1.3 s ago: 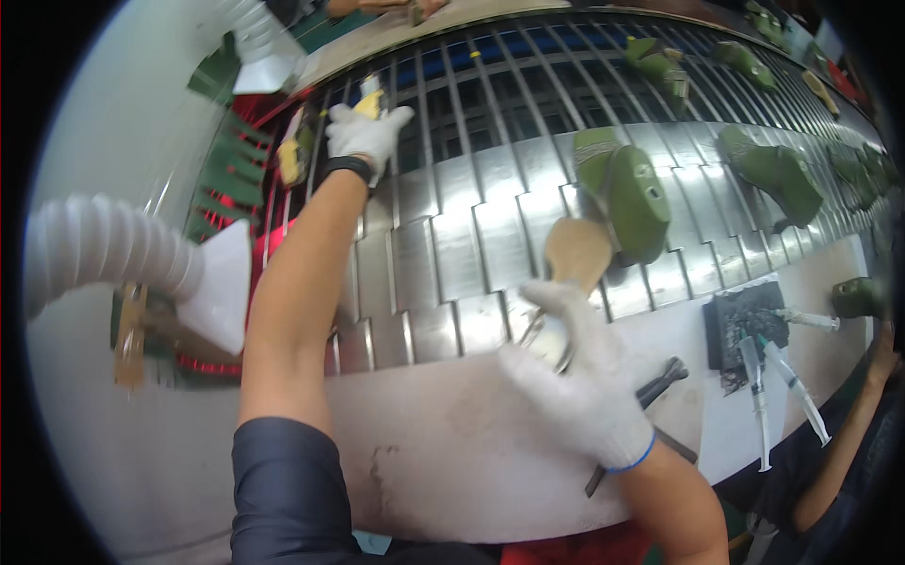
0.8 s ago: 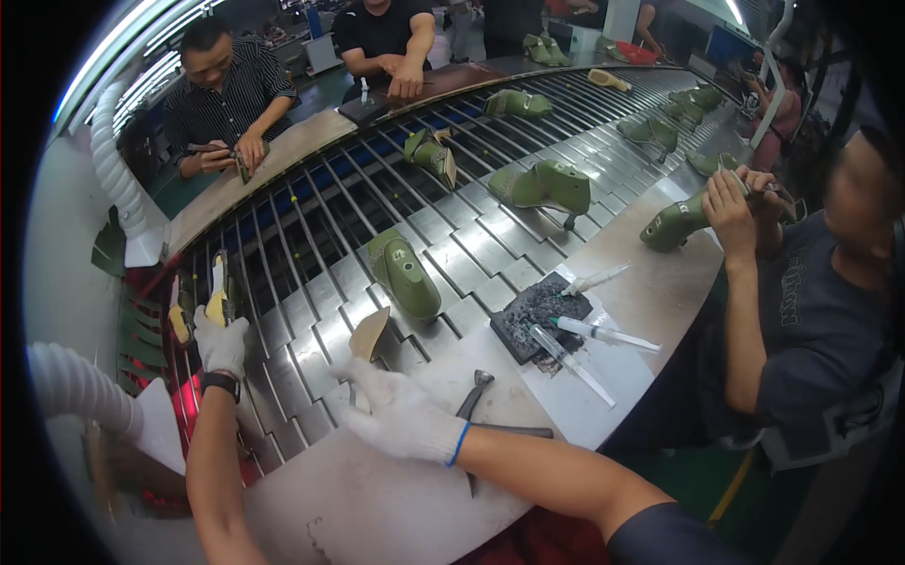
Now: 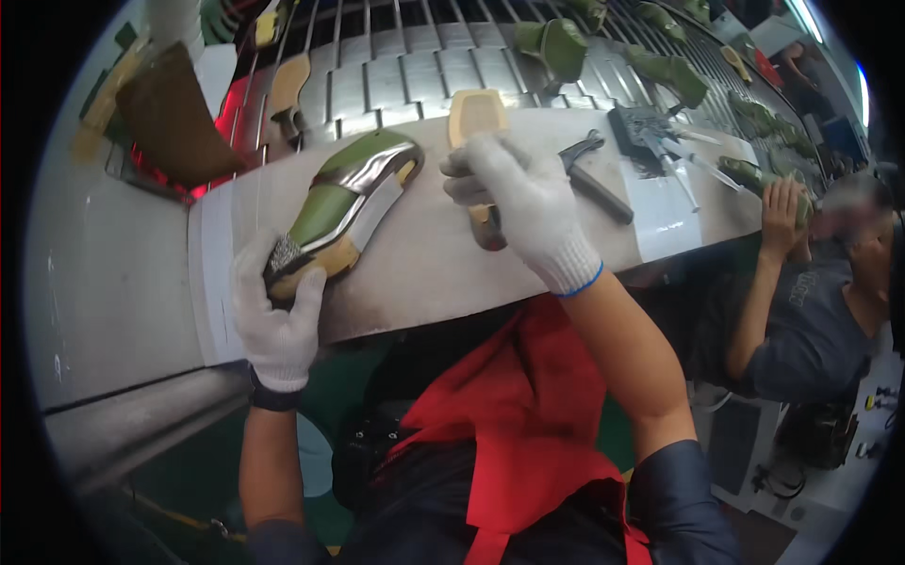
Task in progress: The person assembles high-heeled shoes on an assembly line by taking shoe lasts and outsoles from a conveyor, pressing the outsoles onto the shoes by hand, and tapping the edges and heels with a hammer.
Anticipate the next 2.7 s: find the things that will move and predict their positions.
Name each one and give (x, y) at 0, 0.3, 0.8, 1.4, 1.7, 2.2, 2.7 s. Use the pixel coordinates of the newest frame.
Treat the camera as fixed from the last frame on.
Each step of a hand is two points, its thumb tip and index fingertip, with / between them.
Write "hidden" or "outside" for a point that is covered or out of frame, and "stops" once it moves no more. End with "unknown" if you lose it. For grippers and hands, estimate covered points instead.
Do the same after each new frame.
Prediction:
green high-heeled shoe on a last with metallic trim: (346, 209) (340, 224) (282, 258) (362, 207) (404, 229) (419, 240) (425, 248)
tan outsole with heel: (478, 148) (461, 169) (476, 183) (533, 337) (520, 350) (463, 322) (473, 340)
left hand: (306, 269)/(268, 229) (303, 285)/(265, 245) (246, 300)/(214, 251) (297, 123)/(321, 60) (386, 172)/(393, 74) (494, 419)/(468, 136) (486, 326)/(487, 157)
right hand: (457, 152)/(454, 181) (456, 166)/(462, 213) (496, 244)/(501, 226) (530, 348)/(503, 345) (515, 370)/(480, 362) (457, 353)/(436, 363) (466, 360)/(442, 366)

